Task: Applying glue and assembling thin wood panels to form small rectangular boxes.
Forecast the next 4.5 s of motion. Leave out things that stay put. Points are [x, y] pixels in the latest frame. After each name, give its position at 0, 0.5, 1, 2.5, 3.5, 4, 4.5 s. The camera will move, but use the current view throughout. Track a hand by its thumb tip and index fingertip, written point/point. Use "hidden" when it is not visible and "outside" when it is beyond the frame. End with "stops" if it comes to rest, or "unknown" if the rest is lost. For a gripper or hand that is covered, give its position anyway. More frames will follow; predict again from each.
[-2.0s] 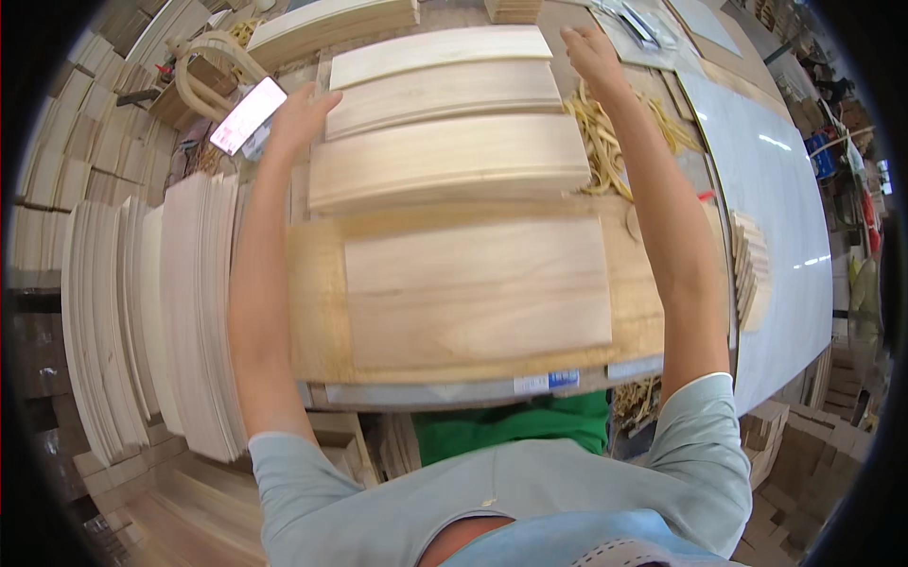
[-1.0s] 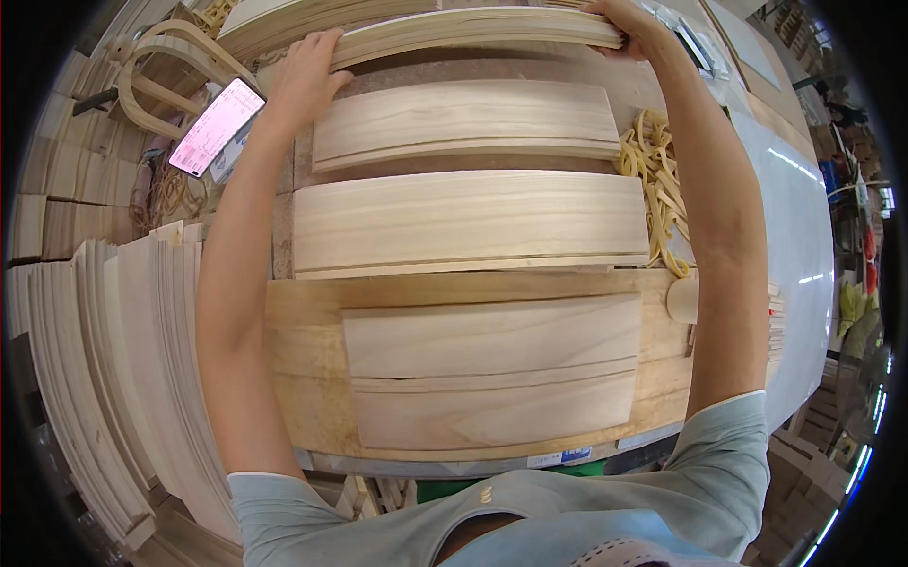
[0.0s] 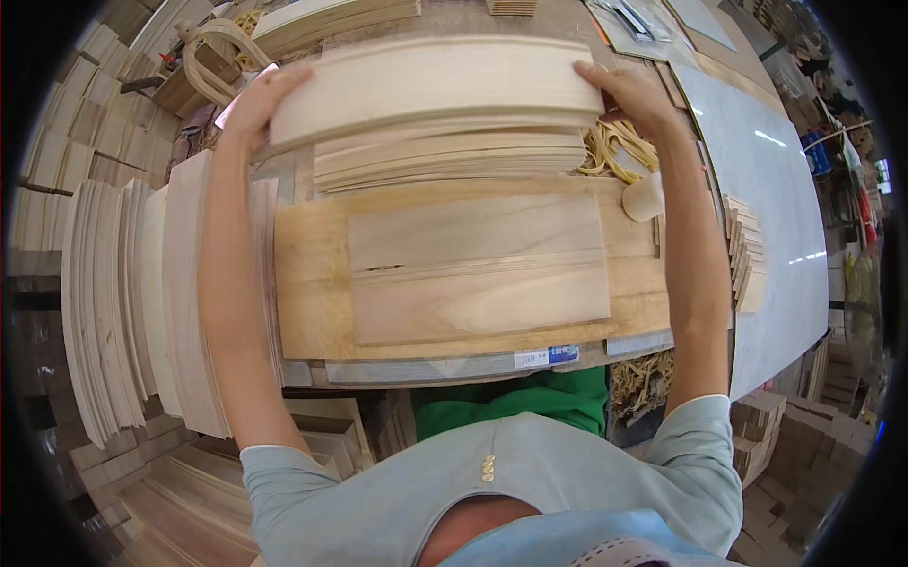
stack of pale wood panels: [434, 88] [446, 144] [446, 144] [446, 144] [446, 144] hidden hidden
stack of pale wood panels: [441, 80] [441, 80] [442, 79] [387, 108] [464, 115] [478, 155] [478, 155]
white glue bottle with red nozzle: [645, 197] [645, 197] [645, 197] [645, 197] [645, 197] [645, 197] [645, 177]
left hand: [307, 69]/[312, 76] [317, 91]/[310, 99] [349, 103]/[336, 104] [423, 114]/[387, 102] [341, 172]/[300, 127] [334, 191]/[289, 153] [491, 322]/[495, 278]
right hand: [578, 67]/[585, 96] [560, 46]/[576, 69] [526, 48]/[546, 65] [583, 138]/[561, 120] [577, 135]/[594, 93] [606, 180]/[631, 132] [630, 198]/[666, 176]

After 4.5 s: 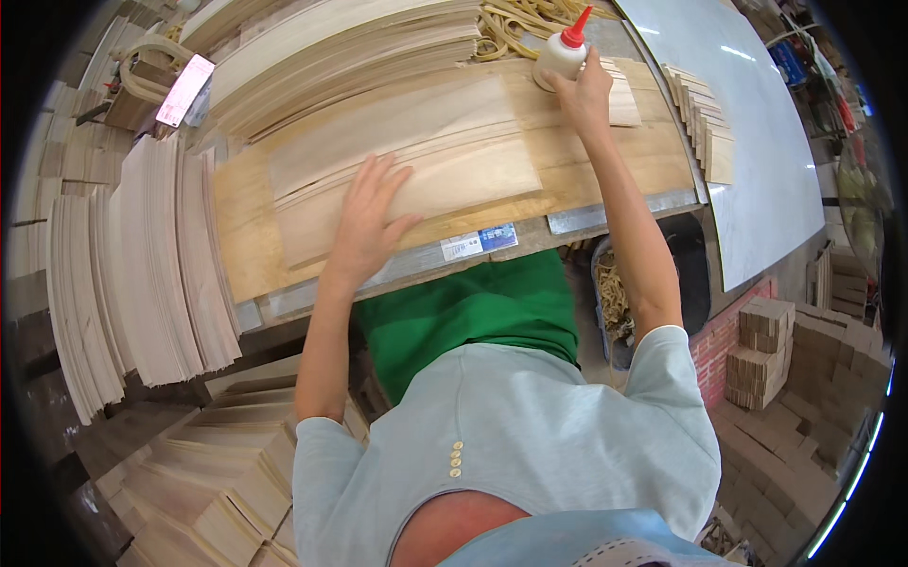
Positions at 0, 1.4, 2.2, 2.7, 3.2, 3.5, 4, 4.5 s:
white glue bottle with red nozzle: [562, 57] [435, 100] [309, 131] [306, 136] [327, 126] [398, 101] [540, 82] [590, 73]
left hand: [412, 218]/[401, 169] [312, 234]/[275, 174] [317, 241]/[274, 175] [319, 241]/[275, 174] [314, 240]/[273, 174] [311, 240]/[273, 175] [303, 242]/[280, 178] [300, 244]/[276, 181]
right hand: [544, 75]/[582, 49] [453, 84]/[434, 74] [295, 151]/[300, 112] [293, 152]/[298, 115] [314, 145]/[321, 102] [383, 119]/[396, 80] [530, 96]/[542, 58] [585, 79]/[587, 50]

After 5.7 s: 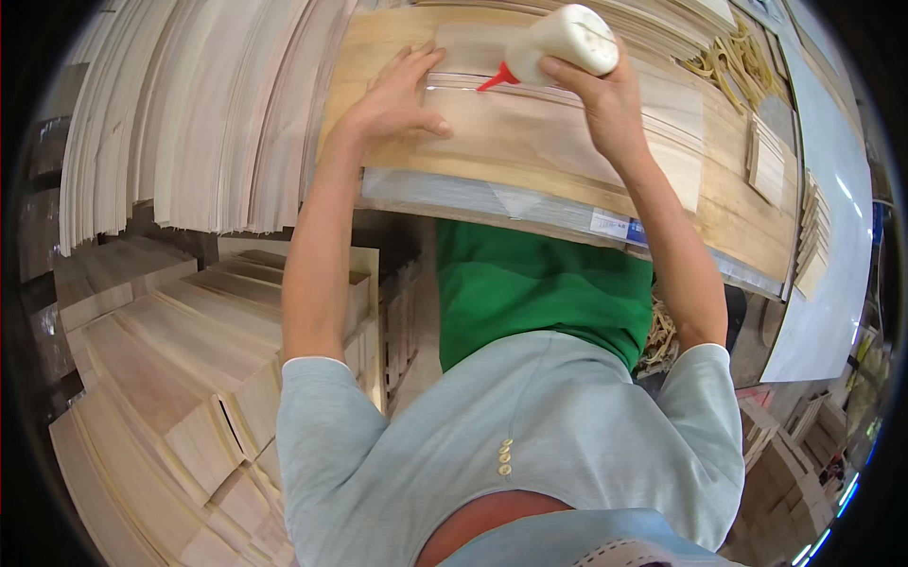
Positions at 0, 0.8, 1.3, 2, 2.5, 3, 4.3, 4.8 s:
white glue bottle with red nozzle: [556, 47] [764, 156] [775, 174] [757, 141] [758, 168] [760, 197] [668, 56] [431, 44]
left hand: [443, 129]/[440, 51] [424, 131]/[430, 52] [524, 155]/[562, 72] unknown
right hand: [542, 61]/[565, 27] [763, 166]/[775, 144] [781, 178]/[782, 167] [762, 142]/[765, 137] [765, 170]/[770, 165] [766, 199]/[769, 189] [696, 71]/[675, 34] [433, 51]/[427, 29]

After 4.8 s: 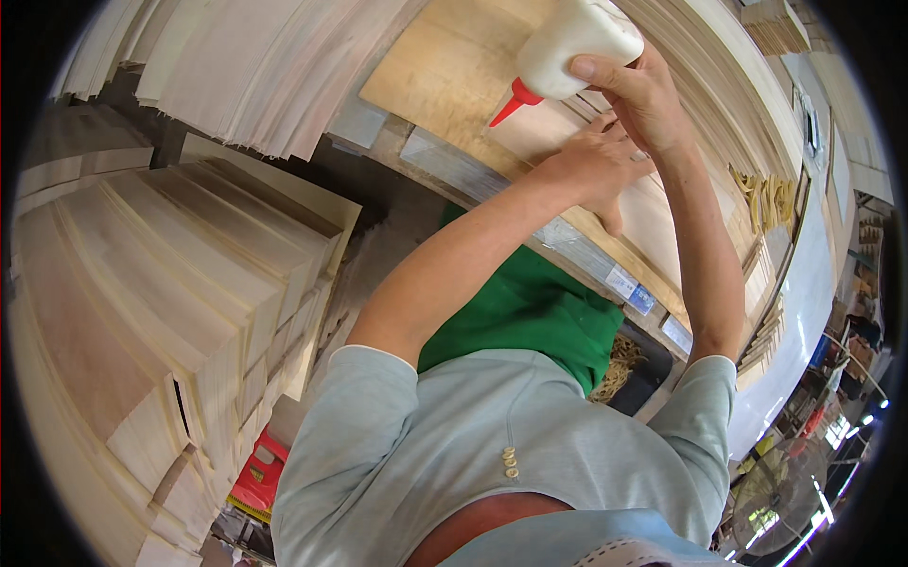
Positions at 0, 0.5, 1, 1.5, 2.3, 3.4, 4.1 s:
white glue bottle with red nozzle: [573, 47] [579, 41] [610, 20] [622, 2] [720, 68] [574, 26] [804, 238]
right hand: [581, 58]/[570, 28] [587, 53]/[579, 21] [621, 27]/[612, 3] [619, 16]/outside [739, 75]/[732, 50] [561, 43]/outside [815, 224]/[817, 201]

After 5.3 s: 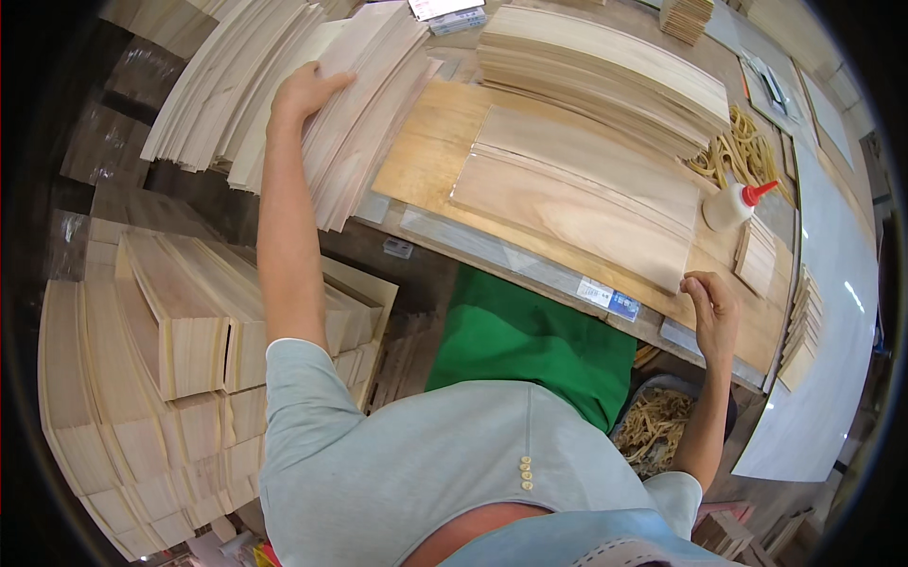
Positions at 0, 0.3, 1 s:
single thin wood panel: [345, 78] [357, 76] [614, 189]
left hand: [353, 79]/[315, 65] [360, 57]/[327, 32] [485, 144]/[492, 131]
right hand: [691, 281]/[690, 281] [713, 277]/[715, 266] [700, 237]/[707, 227]

